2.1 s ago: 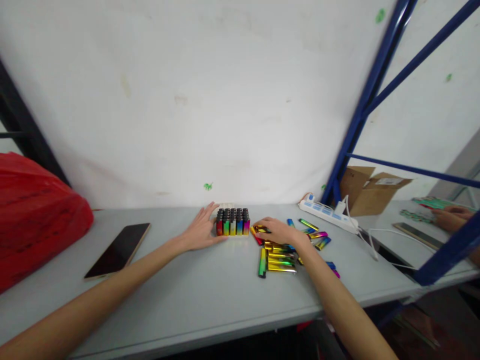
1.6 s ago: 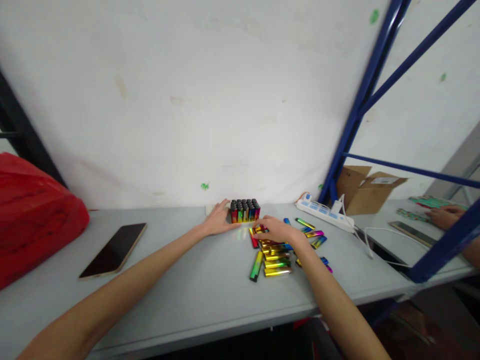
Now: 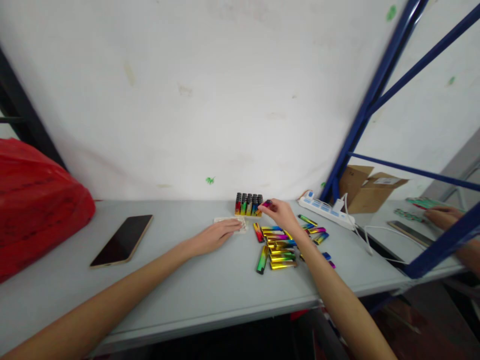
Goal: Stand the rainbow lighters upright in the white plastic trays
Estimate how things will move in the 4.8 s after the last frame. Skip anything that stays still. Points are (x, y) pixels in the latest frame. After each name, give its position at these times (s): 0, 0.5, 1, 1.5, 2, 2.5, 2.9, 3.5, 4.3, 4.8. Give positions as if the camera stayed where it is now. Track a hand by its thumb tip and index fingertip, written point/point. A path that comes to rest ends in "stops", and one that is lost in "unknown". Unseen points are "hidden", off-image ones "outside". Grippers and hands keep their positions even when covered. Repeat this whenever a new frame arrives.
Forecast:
white plastic tray: (231, 224) (231, 212) (240, 219) (238, 226) (237, 227) (238, 219) (239, 220) (243, 226) (238, 229) (236, 228)
purple and gold lighter: (265, 205) (259, 207) (260, 211) (239, 224) (232, 222) (226, 219) stops
blue and gold lighter: hidden hidden hidden hidden hidden hidden (278, 223) (268, 204) (251, 213) (252, 218)
left hand: (233, 233)/(245, 230) (221, 243)/(221, 224) (227, 256)/(230, 230) (228, 257)/(228, 233) (228, 258)/(230, 233) (225, 247)/(225, 227) (226, 246)/(225, 226) (233, 248)/(229, 227) stops
right hand: (257, 206)/(264, 213) (255, 202)/(255, 212) (251, 207)/(258, 221) (235, 215)/(239, 225) (225, 228)/(231, 229) (260, 216)/(255, 216) (275, 231)/(270, 230) (266, 206)/(266, 205) (243, 208)/(248, 221) (240, 213)/(250, 225)

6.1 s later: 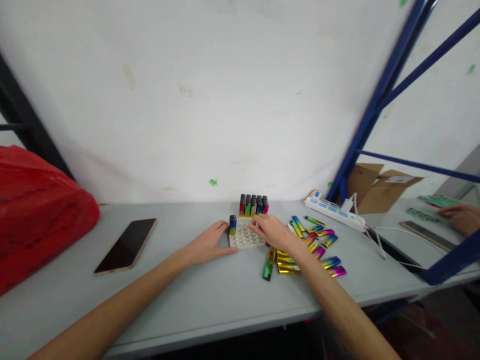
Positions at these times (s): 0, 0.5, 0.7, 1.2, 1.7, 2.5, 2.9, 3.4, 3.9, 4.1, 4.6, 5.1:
silver and gold lighter: hidden (277, 235) (276, 221) (263, 214) (247, 220) (243, 231) (235, 233) stops
silver and gold lighter: hidden hidden hidden hidden hidden hidden hidden hidden (278, 226) (276, 214) (276, 214) (256, 221)
right hand: (248, 227)/(252, 229) (279, 236)/(279, 237) (275, 224)/(275, 224) (258, 201)/(262, 214) (238, 213)/(253, 227) (234, 224)/(241, 230) (232, 234)/(235, 233) (246, 223)/(255, 228) (280, 227)/(277, 223) (270, 217)/(268, 214) (269, 201)/(272, 208) (250, 211)/(256, 226)

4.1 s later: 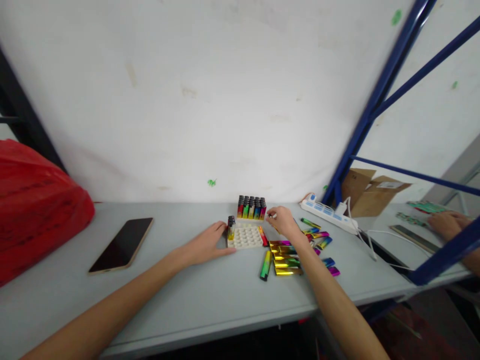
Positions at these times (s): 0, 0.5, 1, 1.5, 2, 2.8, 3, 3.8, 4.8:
silver and gold lighter: (272, 215) (273, 216) (254, 221) (253, 230) (238, 235) (232, 235) stops
red and gold lighter: (263, 237) (263, 237) (263, 237) (263, 237) (263, 237) (263, 237) (265, 238) (265, 208) (254, 213)
right hand: (267, 218)/(265, 215) (267, 202)/(270, 209) (248, 211)/(253, 227) (242, 219)/(246, 229) (229, 231)/(240, 235) (260, 228)/(260, 229) (263, 233)/(260, 228) (266, 203)/(264, 200) (245, 212)/(251, 222)

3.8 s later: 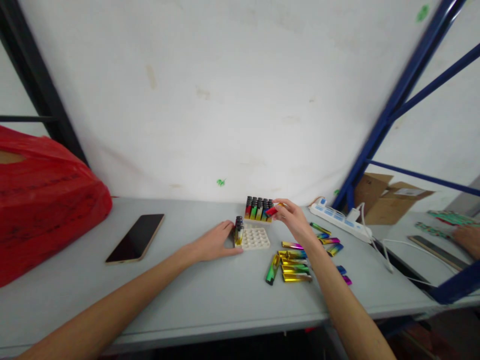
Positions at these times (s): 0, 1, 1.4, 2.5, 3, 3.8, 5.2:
red and gold lighter: (274, 210) (262, 214) (267, 218) (242, 237) (237, 239) stops
green and gold lighter: hidden hidden hidden hidden (302, 229) (276, 220) (266, 219)
right hand: (274, 205)/(272, 202) (253, 213)/(258, 223) (256, 214)/(264, 226) (235, 243)/(247, 247) (299, 222)/(298, 220) (272, 210)/(274, 210) (257, 215)/(264, 225)

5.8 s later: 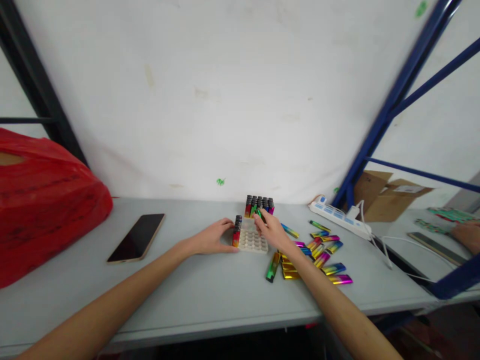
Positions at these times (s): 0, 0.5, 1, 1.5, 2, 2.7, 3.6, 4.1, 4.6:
white plastic tray: (251, 240) (249, 242) (250, 241) (250, 240) (250, 240) (250, 241) (251, 240) (251, 240) (238, 235)
green and gold lighter: (259, 214) (246, 225) (245, 224) (245, 224) (245, 224) (245, 224) hidden hidden hidden
blue and gold lighter: (290, 231) (290, 231) (290, 231) (278, 215) (269, 218) (258, 228) (254, 224) stops
left hand: (238, 253)/(239, 230) (239, 252)/(239, 230) (238, 252)/(239, 229) (239, 253)/(239, 230) (238, 252)/(240, 229) (239, 253)/(240, 230) (239, 251)/(240, 228) (239, 250)/(239, 229) (226, 247)/(227, 224)
right hand: (253, 215)/(257, 223) (245, 225)/(248, 229) (276, 216)/(276, 214) (271, 212)/(273, 216) (257, 213)/(267, 226) (250, 220)/(255, 229) (244, 228)/(253, 233) (284, 275)/(280, 245) (271, 248)/(274, 229)

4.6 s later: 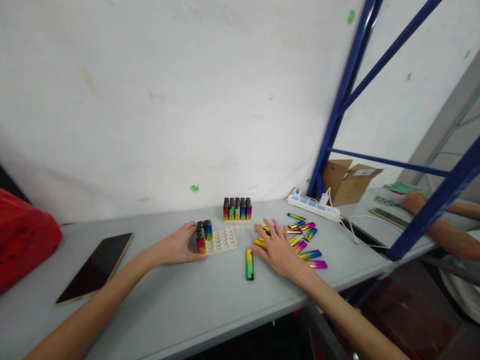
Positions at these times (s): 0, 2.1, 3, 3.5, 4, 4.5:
white plastic tray: (218, 241) (220, 241) (227, 239) (228, 242) (231, 246) (229, 247)
purple and gold lighter: hidden (297, 221) (240, 213) (244, 219) (232, 232) (226, 237)
pile of rainbow lighters: (290, 244) (276, 236) stops
left hand: (206, 256)/(206, 232) (209, 257)/(207, 234) (218, 254)/(213, 236) (217, 258)/(216, 235) (220, 259)/(219, 235) (220, 259)/(220, 234)
right hand: (252, 248)/(253, 229) (293, 220)/(292, 220) (231, 211)/(237, 223) (234, 216)/(241, 227) (221, 225)/(233, 236) (217, 233)/(228, 240)

